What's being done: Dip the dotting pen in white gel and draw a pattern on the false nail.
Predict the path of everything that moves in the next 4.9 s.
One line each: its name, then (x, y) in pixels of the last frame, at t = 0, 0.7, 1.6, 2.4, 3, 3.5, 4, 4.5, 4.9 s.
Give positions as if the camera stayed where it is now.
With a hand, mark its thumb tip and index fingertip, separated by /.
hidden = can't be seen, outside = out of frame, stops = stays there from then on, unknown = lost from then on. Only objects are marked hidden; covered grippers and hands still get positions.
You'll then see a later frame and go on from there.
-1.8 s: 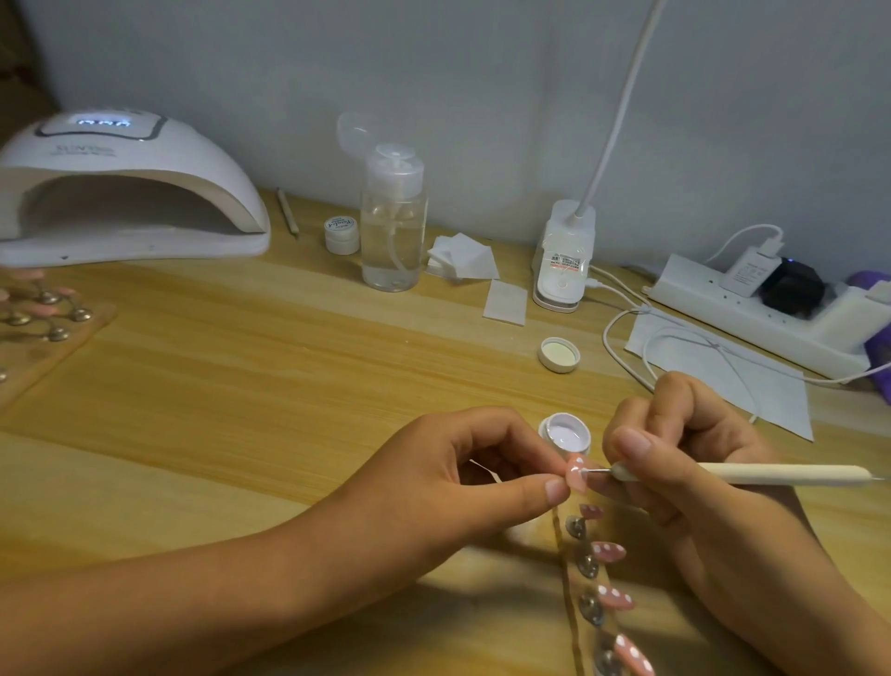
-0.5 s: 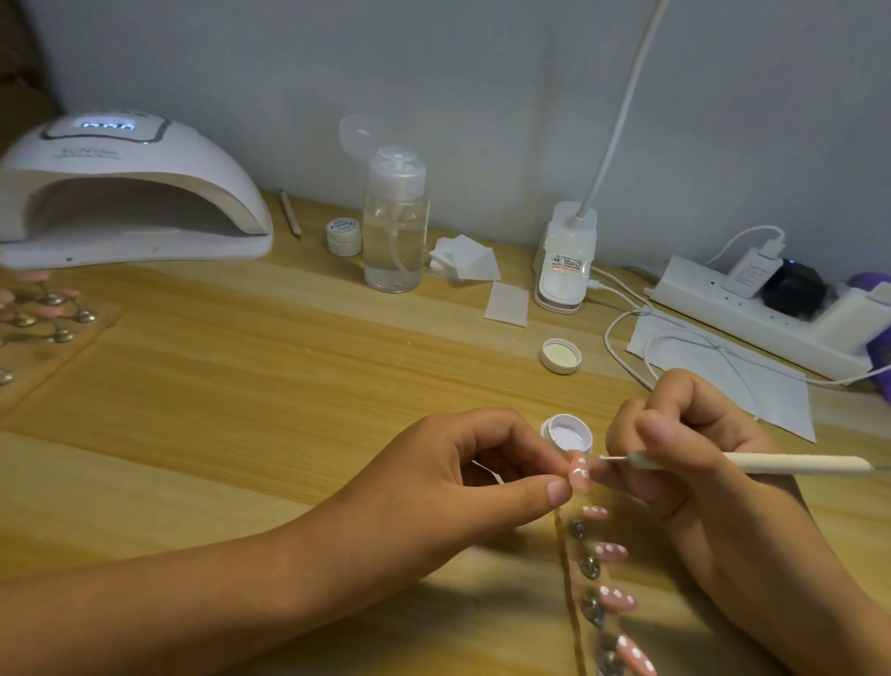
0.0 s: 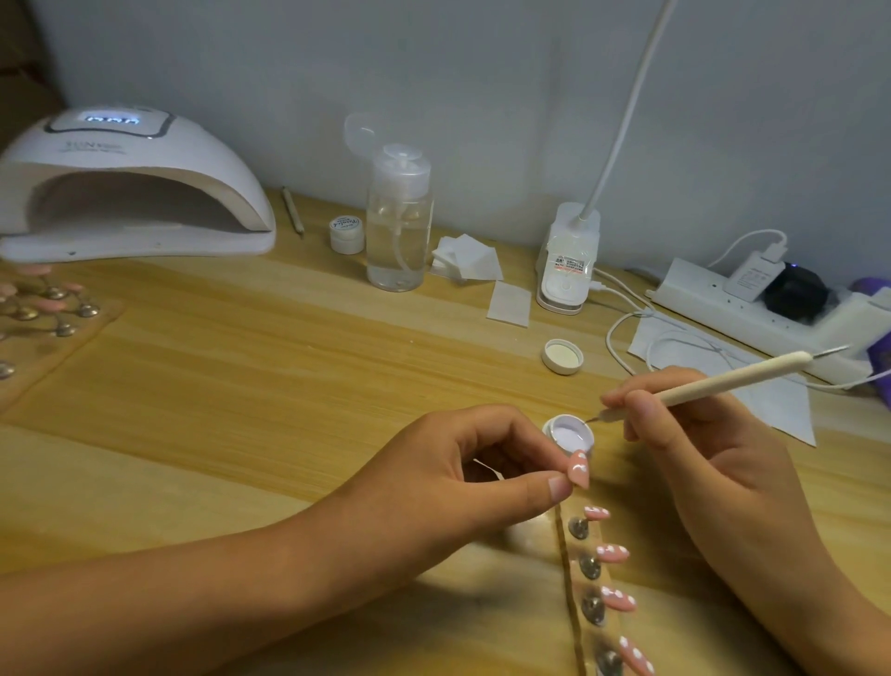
cream dotting pen: (713, 385) (700, 394) (753, 454) (734, 470) stops
right hand: (623, 402)/(603, 405) (602, 407)/(594, 412) (686, 407)/(690, 443) (646, 449)/(683, 470) (632, 452)/(679, 469) (641, 445)/(682, 471) (637, 458)/(685, 469) (647, 445)/(670, 468) (638, 439)/(672, 469)

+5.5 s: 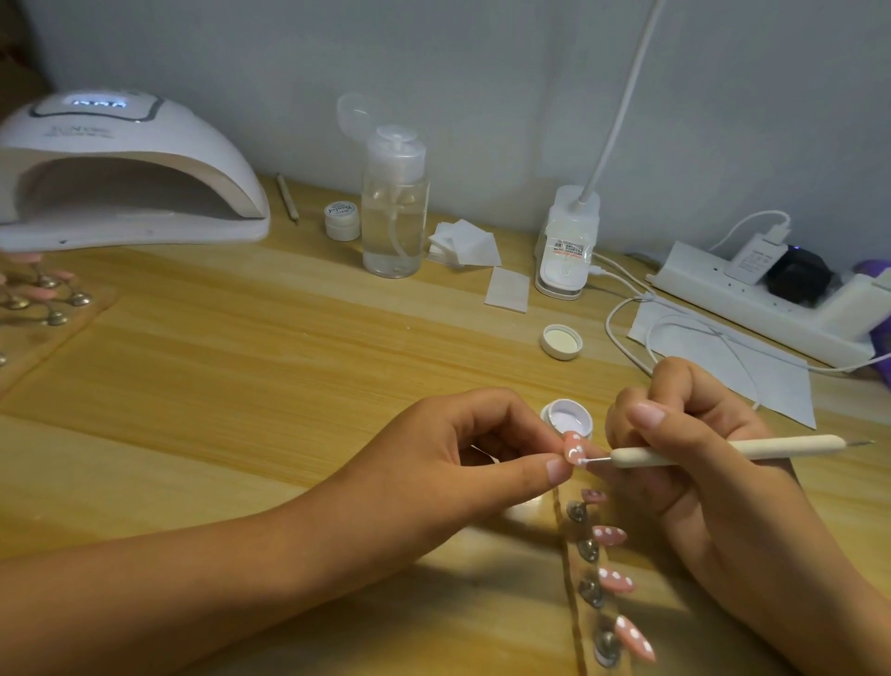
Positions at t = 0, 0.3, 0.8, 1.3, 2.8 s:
cream dotting pen: (728, 450) (760, 426) (704, 383) (667, 387) (734, 453)
right hand: (631, 431)/(674, 450) (715, 362)/(678, 397) (615, 384)/(601, 396) (598, 405)/(574, 413) (644, 422)/(682, 448)

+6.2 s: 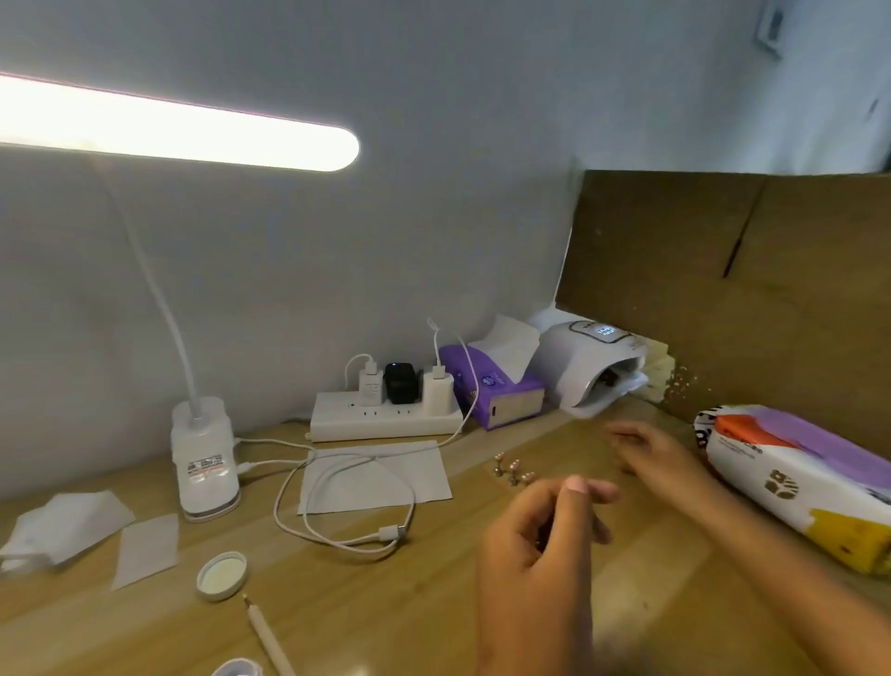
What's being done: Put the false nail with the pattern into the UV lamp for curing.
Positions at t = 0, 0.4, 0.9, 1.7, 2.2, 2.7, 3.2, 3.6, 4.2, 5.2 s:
left hand: (604, 476)/(639, 510) (494, 483)/(533, 493) (508, 486)/(546, 496) (518, 490)/(553, 501) (520, 489)/(555, 502) (529, 487)/(565, 504) (537, 491)/(574, 509) (537, 496)/(569, 511) stops
right hand: (616, 446)/(604, 430) (616, 389)/(615, 386) (650, 412)/(644, 421) (629, 424)/(639, 399) (632, 423)/(645, 408) (627, 403)/(643, 381) (601, 418)/(591, 402) (645, 441)/(658, 431) (638, 405)/(644, 409) (550, 534)/(570, 527)

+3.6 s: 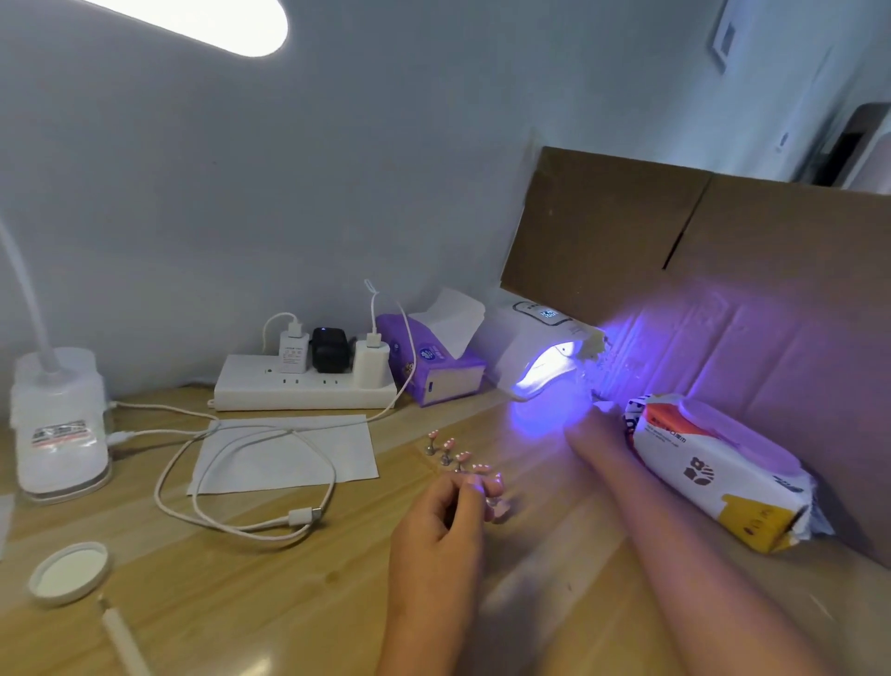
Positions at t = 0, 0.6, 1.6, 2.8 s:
right hand: (576, 425)/(588, 416) (572, 389)/(577, 394) (482, 519)/(502, 511) (553, 354)/(554, 347)

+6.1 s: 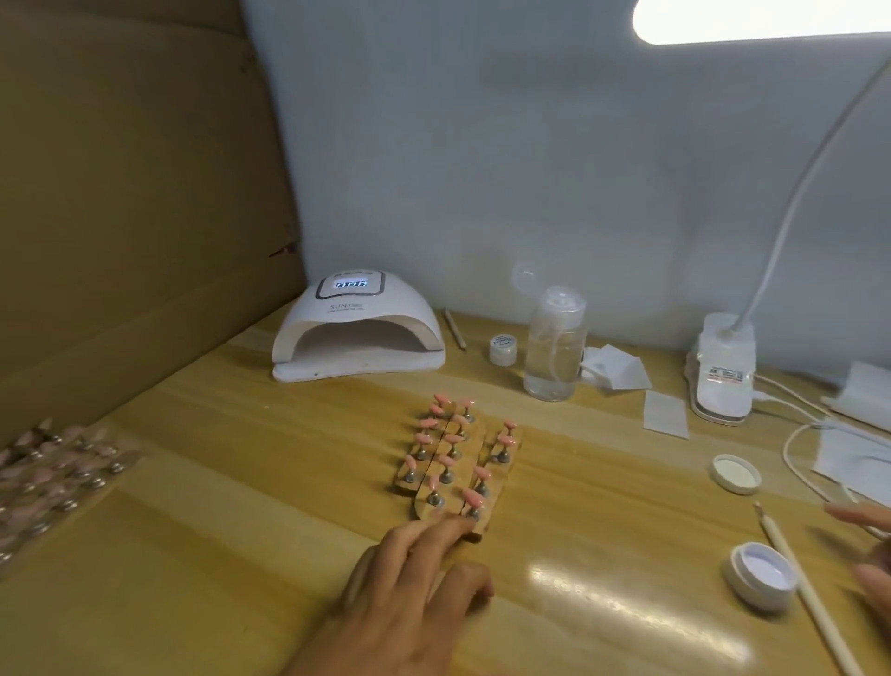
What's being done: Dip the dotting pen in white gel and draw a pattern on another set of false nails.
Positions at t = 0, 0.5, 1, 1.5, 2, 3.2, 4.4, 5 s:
cream dotting pen: (812, 601) (846, 558) (885, 509) outside (886, 509) outside outside outside
small pink false nail on a metal stand: hidden hidden (672, 634) (672, 634) outside (665, 587) (727, 625) (737, 630)

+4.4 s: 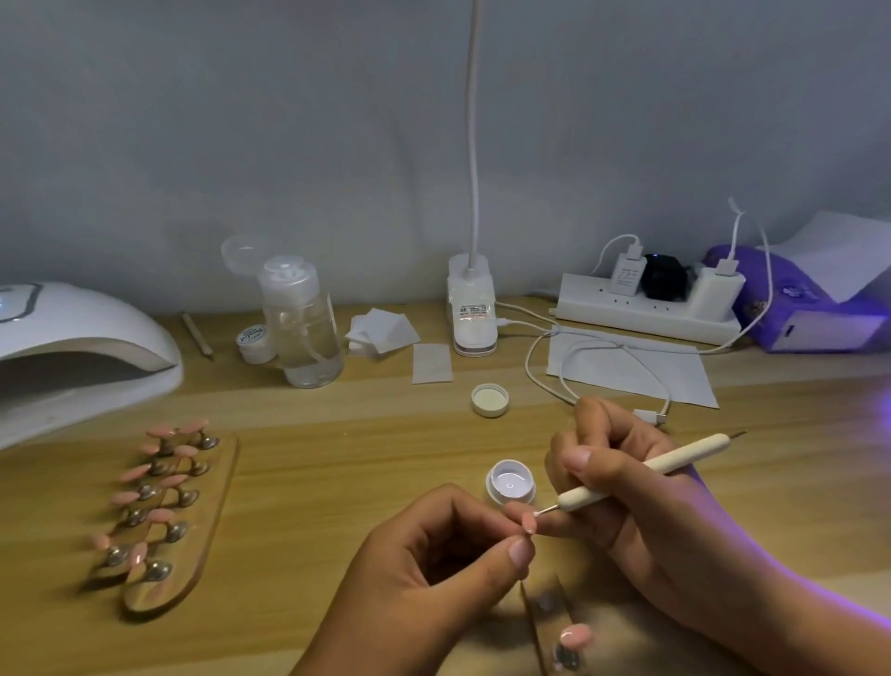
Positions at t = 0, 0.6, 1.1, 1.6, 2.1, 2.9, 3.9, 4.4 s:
cream dotting pen: (643, 471) (638, 478) (639, 478) (639, 478) (637, 478) (614, 446) (615, 404) (653, 466)
left hand: (544, 571)/(535, 551) (547, 583)/(538, 557) (548, 583)/(533, 559) (550, 582)/(535, 560) (543, 582)/(536, 561) (550, 593)/(537, 554) (546, 593)/(537, 553) (548, 580)/(533, 547)
right hand: (566, 466)/(605, 478) (563, 476)/(603, 486) (565, 475)/(604, 487) (561, 478)/(599, 487) (561, 480)/(598, 488) (542, 443)/(540, 428) (545, 432)/(546, 427) (563, 464)/(605, 485)

